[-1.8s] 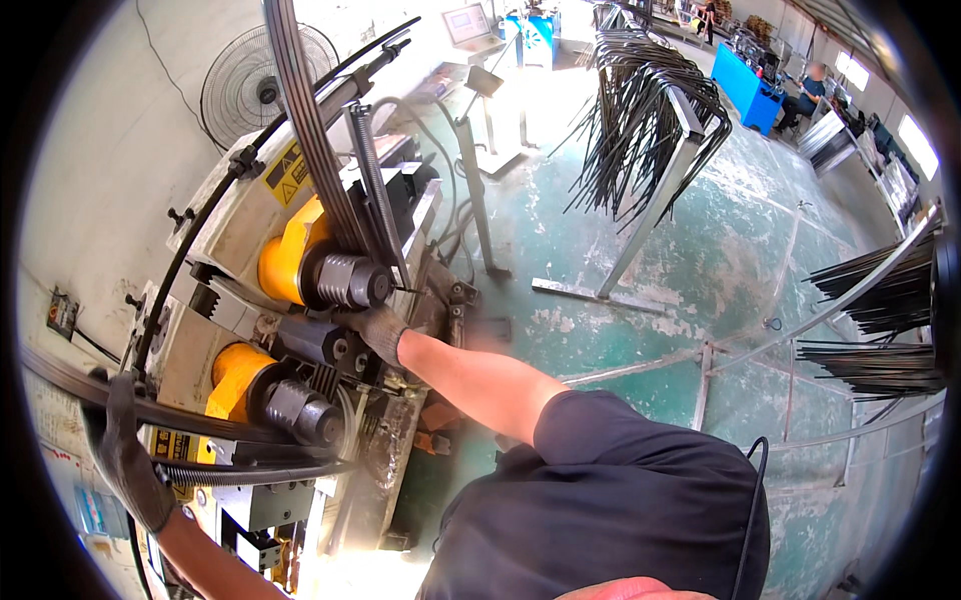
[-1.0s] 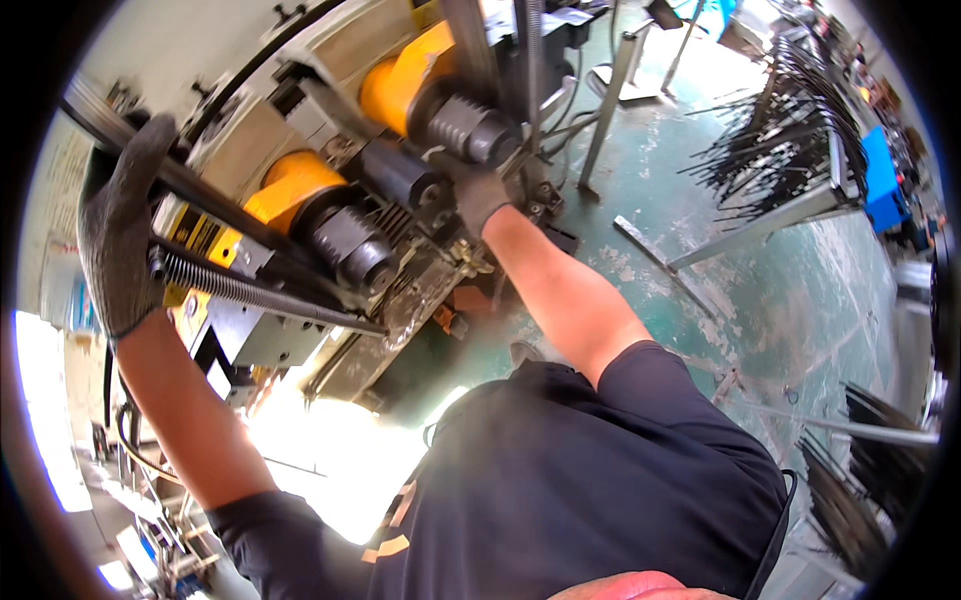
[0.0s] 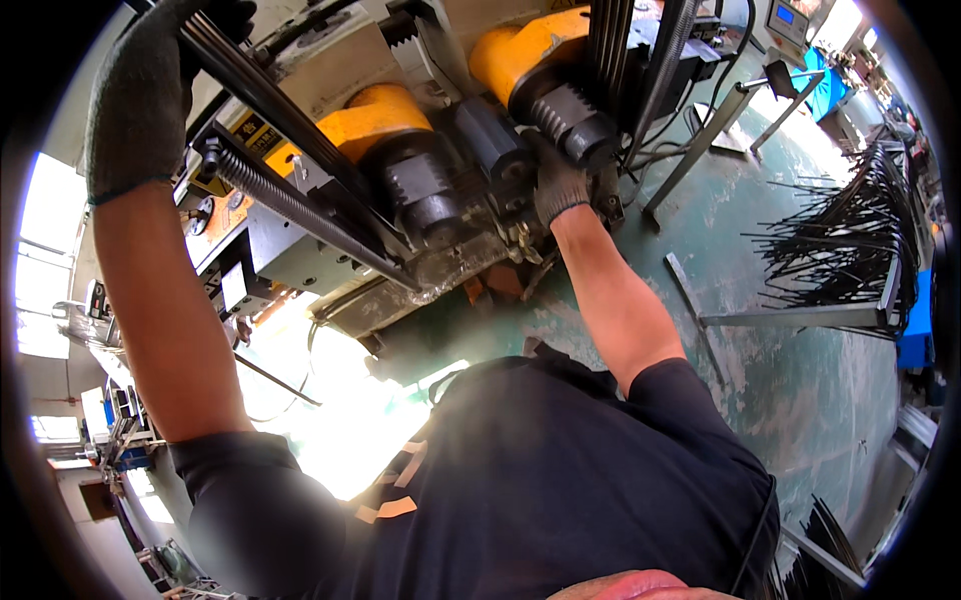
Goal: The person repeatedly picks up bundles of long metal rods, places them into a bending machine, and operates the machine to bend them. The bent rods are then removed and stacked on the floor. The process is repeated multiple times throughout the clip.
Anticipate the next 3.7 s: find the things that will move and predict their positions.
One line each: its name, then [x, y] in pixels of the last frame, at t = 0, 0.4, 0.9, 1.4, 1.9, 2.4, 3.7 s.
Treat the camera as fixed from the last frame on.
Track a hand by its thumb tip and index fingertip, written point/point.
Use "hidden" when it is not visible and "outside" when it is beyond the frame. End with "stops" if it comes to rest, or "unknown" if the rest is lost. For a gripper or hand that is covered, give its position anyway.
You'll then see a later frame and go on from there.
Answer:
bundle of long dark metal rods: [330, 162] [328, 146] [320, 133] [335, 168] [561, 265] [813, 401] hidden
left hand: [198, 3]/outside [251, 14]/[241, 11] outside/[240, 7] [256, 5]/[239, 13] [122, 176]/[125, 155] [529, 368]/[541, 362] [533, 507]/[520, 499]
right hand: [532, 132]/[533, 129] [530, 157]/[521, 156] [534, 149]/[527, 147] [525, 159]/[522, 160] [583, 194]/[578, 193] [852, 349]/[847, 349] [704, 377]/[705, 365]

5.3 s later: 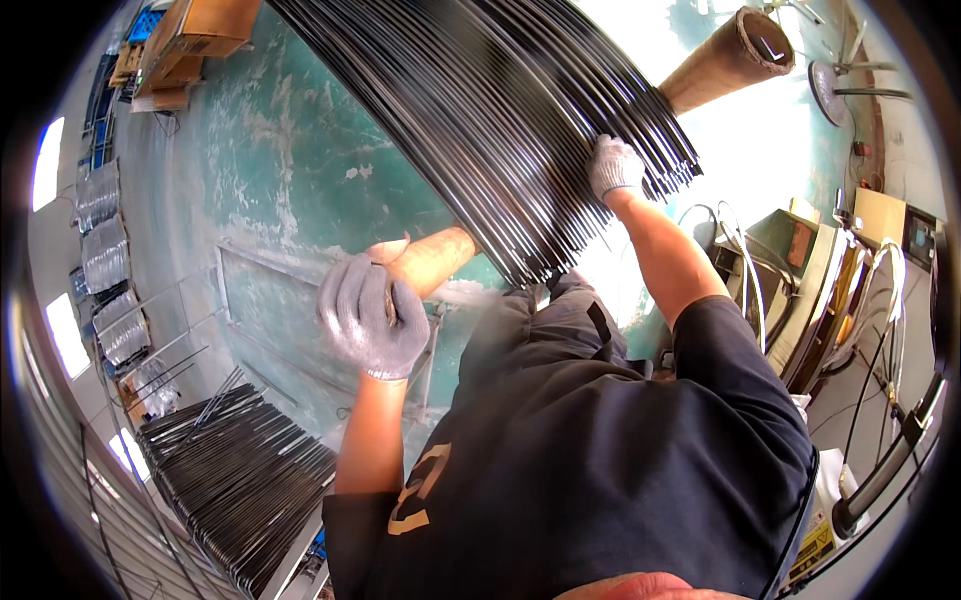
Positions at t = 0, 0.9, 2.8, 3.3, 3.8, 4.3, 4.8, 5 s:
bundle of long dark metal rods: hidden hidden [693, 415] [718, 428] [715, 436] [727, 441] [728, 435] [734, 425]
left hand: [386, 282]/[383, 266] [430, 334]/[430, 337] [785, 480]/[800, 473] [833, 416]/[826, 419] [797, 457]/[791, 461] [837, 414]/[834, 422] [819, 448]/[815, 454] [826, 436]/[822, 440]
right hand: [601, 151]/[604, 148] [576, 206]/[590, 217] [636, 566]/[644, 563] [670, 570]/[669, 563] [685, 566]/[689, 557] [686, 565]/[690, 557] [682, 564]/[685, 552] [663, 557]/[669, 548]

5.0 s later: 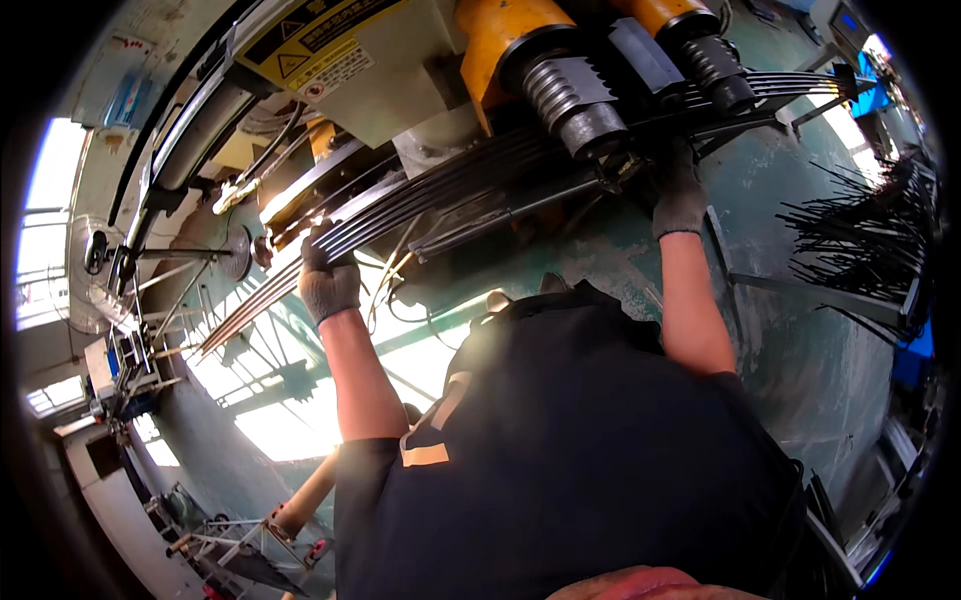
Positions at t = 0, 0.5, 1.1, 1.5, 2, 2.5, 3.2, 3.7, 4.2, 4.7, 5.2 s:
bundle of long dark metal rods: [488, 162] [487, 168] [435, 190] [377, 229] [377, 217] [426, 196] [474, 205] [474, 205] [474, 205] [474, 205] [465, 133]
left hand: [302, 243]/[310, 231] [352, 222]/[370, 203] [247, 305]/[262, 281] [203, 363]/[214, 345] [198, 338]/[215, 322] [199, 338]/[211, 317] [269, 365]/[287, 349] [413, 298]/[411, 293] [410, 257]/[419, 258] [431, 282]/[439, 282] [177, 307]/[197, 280]
right hand: [684, 148]/[668, 138] [654, 184]/[650, 178] [617, 230]/[613, 233] [595, 290]/[588, 300] [584, 279]/[582, 284] [562, 294]/[561, 301] [579, 294]/[583, 297] [600, 223]/[604, 219] [599, 305]/[604, 307] [643, 295]/[649, 290] [695, 153]/[685, 145]

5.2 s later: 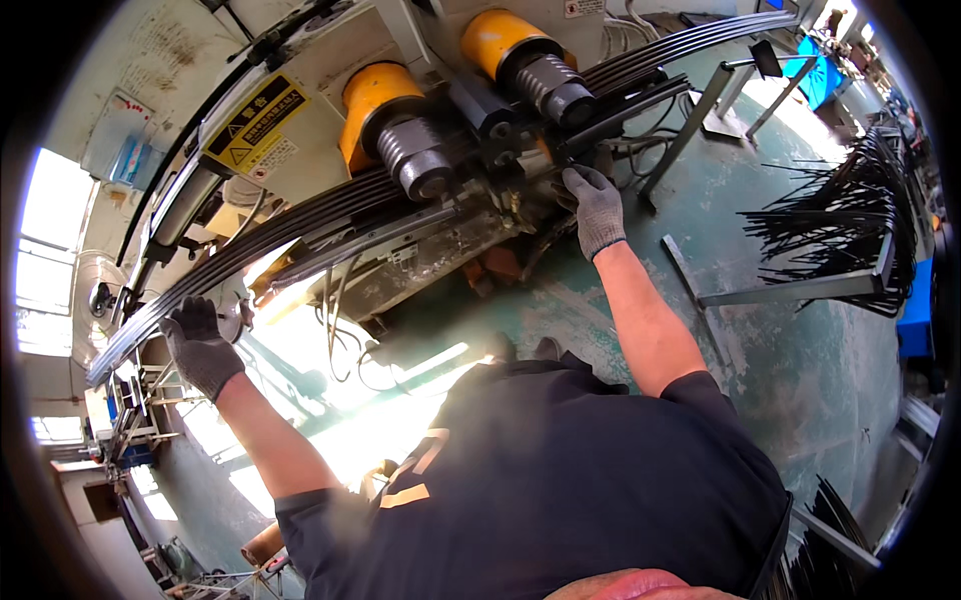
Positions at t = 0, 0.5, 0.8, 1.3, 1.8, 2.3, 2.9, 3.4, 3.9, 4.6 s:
bundle of long dark metal rods: [368, 195] [348, 167] [333, 131] [345, 103] [354, 103] [350, 107] [349, 119] [354, 126] [355, 125] [568, 243]
left hand: [163, 322]/[179, 306] [58, 203]/[62, 186] [171, 18]/outside outside outside outside [265, 5]/outside [251, 12]/outside [250, 15]/outside [233, 117]/[229, 77]
right hand: [569, 171]/[563, 167] [528, 127]/[523, 125] [529, 123]/[520, 117] [522, 100]/[522, 102] [530, 103]/[532, 104] [527, 103]/[528, 103] [527, 119]/[525, 123] [529, 115]/[520, 122] [527, 120]/[524, 123] [646, 192]/[636, 192]

